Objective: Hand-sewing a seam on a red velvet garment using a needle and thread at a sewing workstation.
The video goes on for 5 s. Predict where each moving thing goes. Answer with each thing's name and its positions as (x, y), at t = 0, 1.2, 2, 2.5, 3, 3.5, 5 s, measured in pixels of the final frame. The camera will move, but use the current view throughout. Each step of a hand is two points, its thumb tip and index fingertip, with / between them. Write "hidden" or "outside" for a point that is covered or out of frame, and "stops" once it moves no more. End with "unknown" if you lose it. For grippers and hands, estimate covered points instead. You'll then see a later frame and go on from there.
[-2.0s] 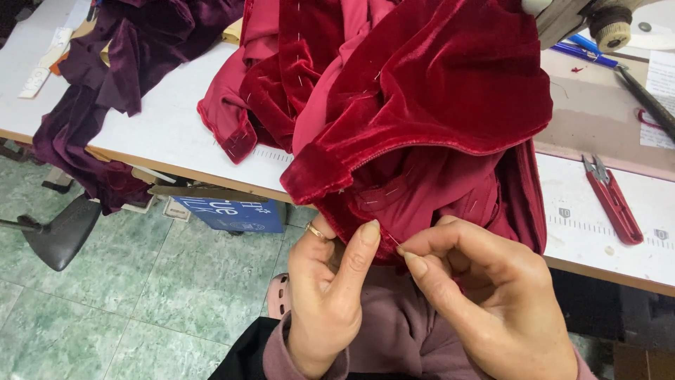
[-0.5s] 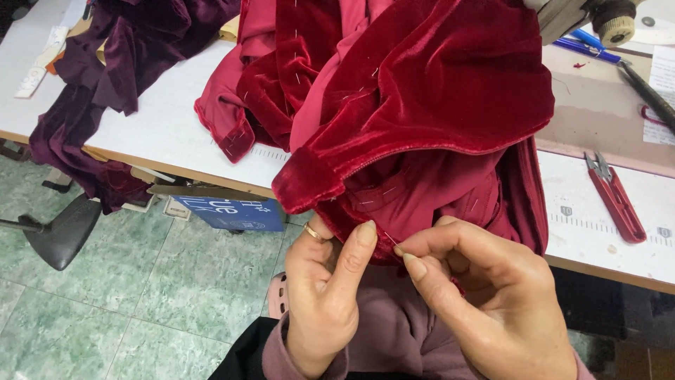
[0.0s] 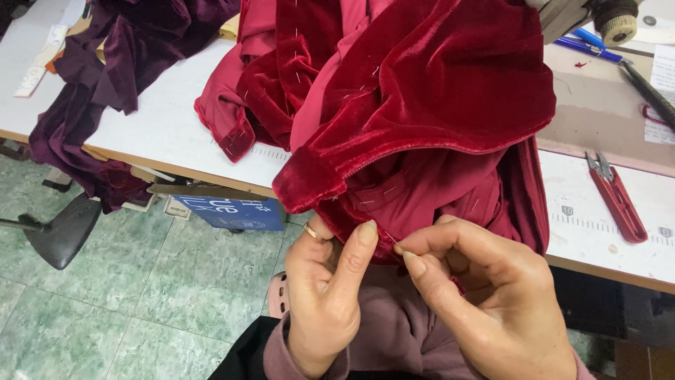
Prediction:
sewing needle with thread: (389, 237) (392, 239) (399, 242) (399, 240) (403, 240) (403, 237) (390, 232)
left hand: (369, 229)/(376, 225) (372, 229)/(381, 235) (378, 234)/(384, 240) (377, 233)/(389, 225) (377, 231)/(394, 222) (385, 237)/(387, 240) (367, 219)/(374, 214)
right hand: (409, 261)/(402, 258) (409, 259)/(403, 257) (417, 256)/(407, 256) (415, 250)/(409, 252) (418, 250)/(414, 254) (411, 247)/(413, 249) (407, 254)/(404, 261)

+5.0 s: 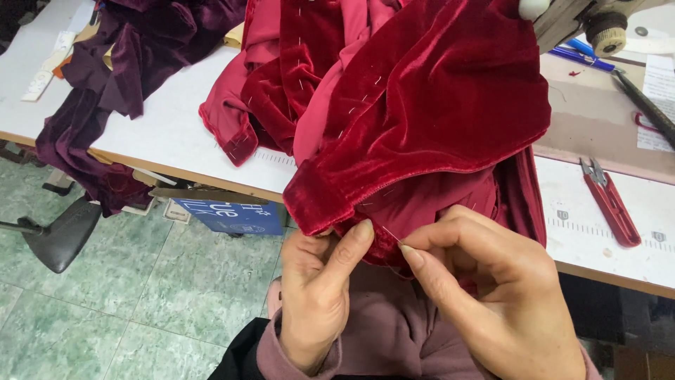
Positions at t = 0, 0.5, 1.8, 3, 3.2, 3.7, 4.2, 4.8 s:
red velvet garment: (388, 127) (388, 127) (360, 124) (393, 146) (392, 145) (392, 142) stops
sewing needle with thread: (391, 234) (387, 236) hidden (448, 247) (445, 246) (442, 249) (454, 241) (399, 304)
left hand: (369, 221)/(376, 217) (369, 224)/(373, 238) (450, 227)/(445, 233) (433, 257)/(433, 269) (431, 256)/(421, 281) (436, 260)/(438, 258) (426, 247)/(432, 236) (429, 247)/(429, 253)
right hand: (407, 255)/(405, 263) (405, 254)/(400, 266) (342, 98)/(321, 87) (456, 257)/(468, 266) (454, 256)/(468, 262) (447, 257)/(471, 267) (461, 246)/(484, 260) (401, 319)/(393, 322)

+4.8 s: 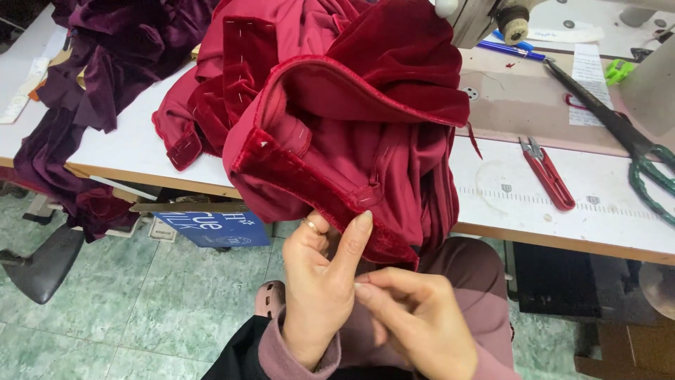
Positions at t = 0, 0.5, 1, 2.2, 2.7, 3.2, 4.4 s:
sewing needle with thread: (355, 280) (448, 236) (394, 241) (373, 224) stops
left hand: (366, 219)/(369, 225) (359, 219)/(357, 233) (354, 218)/(357, 220) (354, 220)/(359, 215) (355, 219)/(357, 219) (355, 219)/(360, 214) (358, 220)/(368, 218)
right hand: (357, 292)/(352, 296) (466, 248)/(473, 224) (410, 256)/(403, 251) (386, 241)/(380, 241) (385, 239)/(380, 240) (387, 242)/(382, 240) (388, 236)/(383, 236)

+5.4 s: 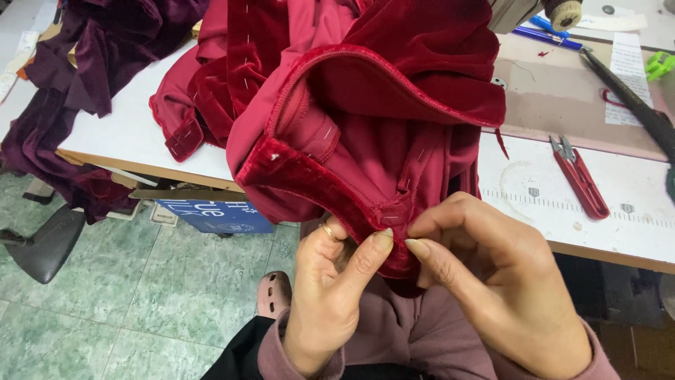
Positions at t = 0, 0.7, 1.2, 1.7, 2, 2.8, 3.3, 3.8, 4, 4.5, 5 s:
sewing needle with thread: (404, 237) hidden hidden (413, 253) (398, 244) (390, 241) (391, 240) (390, 240) (390, 241) (391, 241) (396, 239)
left hand: (386, 236)/(394, 227) (371, 224)/(373, 226) (365, 223)/(328, 261) (366, 230)/(357, 244) (369, 232)/(372, 228) (370, 235)/(370, 241) (370, 236)/(369, 238) (369, 235)/(377, 221) (369, 234)/(379, 218) (371, 235)/(381, 229) (369, 235)/(379, 229)
right hand: (414, 250)/(414, 242) (399, 220)/(400, 208) (494, 228)/(493, 236) (431, 267)/(427, 271) (411, 265)/(411, 270) (403, 260)/(402, 266) (404, 256)/(401, 266) (405, 257)/(398, 254) (403, 256)/(397, 253) (407, 251)/(400, 248) (409, 252)/(407, 260)

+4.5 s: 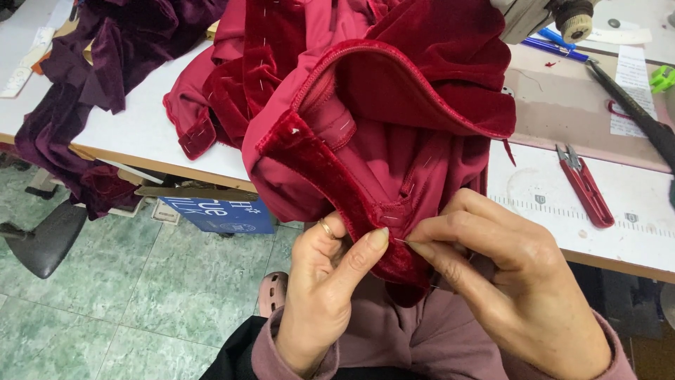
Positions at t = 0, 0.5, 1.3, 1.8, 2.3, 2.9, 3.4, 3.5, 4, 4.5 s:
sewing needle with thread: (401, 240) (406, 238) (403, 240) (405, 242) (409, 243) (413, 234) (422, 222) (419, 222) (419, 227) (418, 228)
left hand: (382, 234)/(391, 228) (380, 234)/(389, 228) (381, 234)/(391, 223) (383, 237)/(394, 229) (392, 236)/(402, 235) (396, 224)/(407, 221) (393, 214)/(391, 221) (393, 215)/(399, 210) stops
right hand: (416, 249)/(409, 247) (419, 251)/(416, 259) (416, 254)/(414, 261) (419, 251)/(412, 253) (421, 247)/(414, 246) (427, 242)/(420, 240) (440, 241)/(434, 248) (437, 242)/(430, 251) (438, 245)/(431, 254) (434, 246)/(429, 252)

